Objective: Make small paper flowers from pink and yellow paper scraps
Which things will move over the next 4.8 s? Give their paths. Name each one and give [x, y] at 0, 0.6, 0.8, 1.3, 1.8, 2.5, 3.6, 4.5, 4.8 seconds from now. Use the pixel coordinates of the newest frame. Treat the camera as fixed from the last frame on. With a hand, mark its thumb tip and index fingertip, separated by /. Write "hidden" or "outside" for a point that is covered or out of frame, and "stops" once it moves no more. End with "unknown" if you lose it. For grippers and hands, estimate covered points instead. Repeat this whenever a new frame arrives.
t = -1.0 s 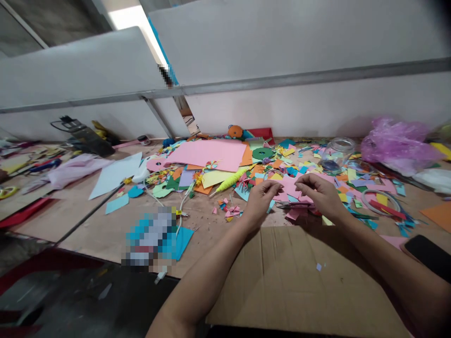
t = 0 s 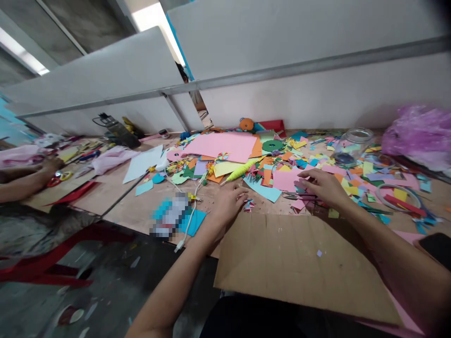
pink paper squares: [287, 179] [284, 179] [290, 165] [290, 174] [290, 177] [280, 165] [285, 165] [288, 166] [291, 167]
left hand: [246, 195]/[249, 193] [269, 186]/[270, 180] [278, 174]/[276, 165] [290, 169]/[284, 173] [293, 174]/[287, 178] [282, 166]/[277, 175] [291, 171]/[292, 175] [291, 171]/[284, 178] [289, 169]/[285, 176]
right hand: [299, 180]/[298, 178] [292, 172]/[295, 174] [299, 164]/[303, 166] [297, 167]/[301, 168] [296, 164]/[297, 169] [297, 175]/[286, 166] [290, 170]/[294, 167] stops

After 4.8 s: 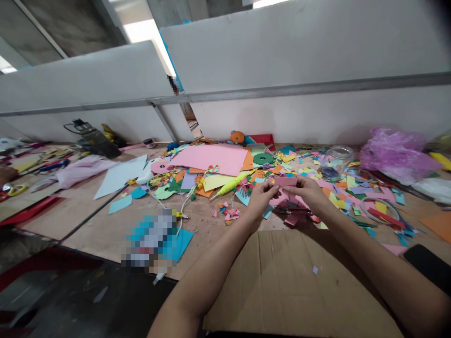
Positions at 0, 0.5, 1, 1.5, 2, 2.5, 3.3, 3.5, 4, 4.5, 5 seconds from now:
pink paper squares: [284, 182] [286, 186] [277, 178] [276, 178] [275, 180] [281, 179] [281, 180] [282, 179] [284, 184] [284, 193] [283, 192]
left hand: [282, 185]/[277, 190] [289, 192]/[283, 195] [282, 184]/[277, 185] [278, 180]/[282, 187] [279, 183]/[279, 191] [283, 183]/[285, 190] [282, 184]/[276, 190] [283, 183]/[277, 189] [285, 186]/[278, 191] [286, 187]/[280, 193] [288, 190]/[279, 193]

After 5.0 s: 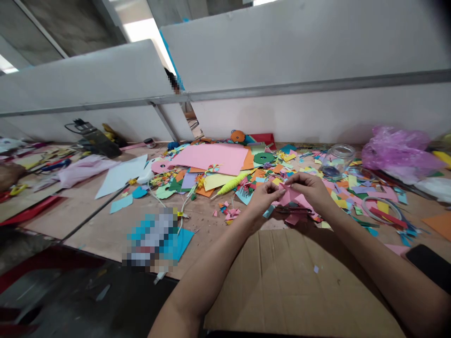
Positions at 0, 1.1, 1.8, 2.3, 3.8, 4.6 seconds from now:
pink paper squares: [284, 192] [278, 191] [279, 183] stops
left hand: [289, 190]/[279, 193] [275, 178]/[278, 185] [270, 175]/[274, 184] [278, 182]/[273, 182] [273, 181]/[267, 179] [276, 183]/[269, 181]
right hand: [289, 185]/[287, 184] [283, 187]/[289, 193] [287, 182]/[292, 187] [286, 186]/[286, 195] [295, 176]/[294, 186] [293, 177]/[292, 186]

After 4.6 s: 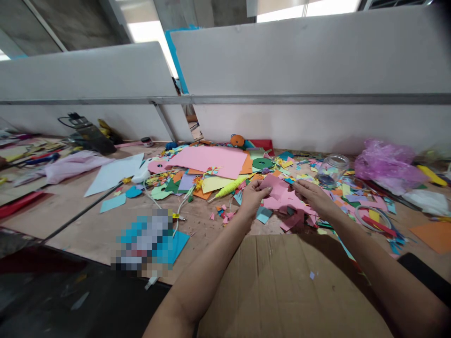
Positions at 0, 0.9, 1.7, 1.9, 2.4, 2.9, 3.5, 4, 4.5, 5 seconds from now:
pink paper squares: [276, 187] [278, 189] [279, 191] [278, 190] [275, 186] [279, 186] [285, 191] [277, 191] [281, 183] [283, 184]
left hand: [275, 188]/[268, 186] [279, 190]/[271, 187] [281, 193]/[274, 187] [280, 192]/[273, 187] [275, 186]/[268, 184] [276, 189]/[273, 186] [279, 186]/[281, 193] [274, 182]/[271, 184] [283, 189]/[280, 191] [286, 190]/[283, 192]
right hand: [292, 183]/[290, 192] [291, 183]/[297, 193] [290, 184]/[295, 194] [291, 182]/[297, 193] [287, 187]/[288, 196] [289, 190]/[289, 183] [300, 194]/[293, 191] [285, 195]/[283, 198] [285, 191]/[286, 193] [286, 190]/[291, 193]

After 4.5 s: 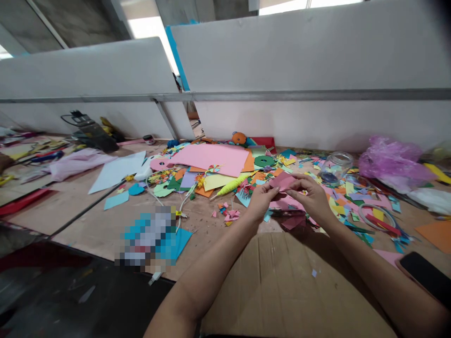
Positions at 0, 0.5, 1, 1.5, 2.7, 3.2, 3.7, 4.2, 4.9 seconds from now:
pink paper squares: [283, 181] [286, 182] [286, 183] [286, 185] [288, 197] [289, 195] [282, 182] [279, 184] [285, 185]
left hand: [285, 186]/[282, 189] [288, 188]/[285, 190] [289, 190]/[283, 188] [289, 190]/[281, 194] [291, 191]/[283, 196] [286, 194]/[282, 194] [283, 184]/[280, 189] [285, 189]/[282, 195] [291, 192]/[289, 196]

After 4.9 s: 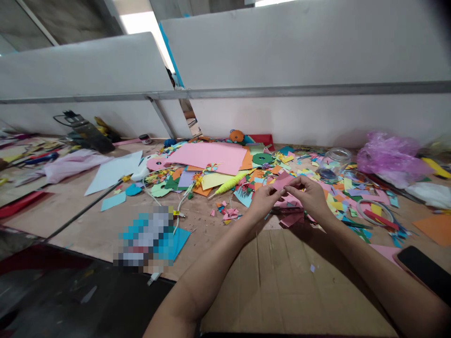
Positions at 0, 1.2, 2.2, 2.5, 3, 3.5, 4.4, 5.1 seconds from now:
pink paper squares: [283, 182] [289, 191] stops
left hand: [289, 189]/[287, 193] [288, 191]/[282, 198] [287, 190]/[281, 196] [284, 189]/[281, 196] [280, 185]/[277, 194] [283, 187]/[279, 196] [284, 185]/[280, 193] [292, 191]/[281, 193]
right hand: [285, 186]/[289, 189] [287, 188]/[286, 180] [291, 190]/[290, 189] [292, 190]/[290, 189] [290, 185]/[286, 181] [286, 186]/[290, 189] [285, 189]/[287, 182] [286, 186]/[288, 187]

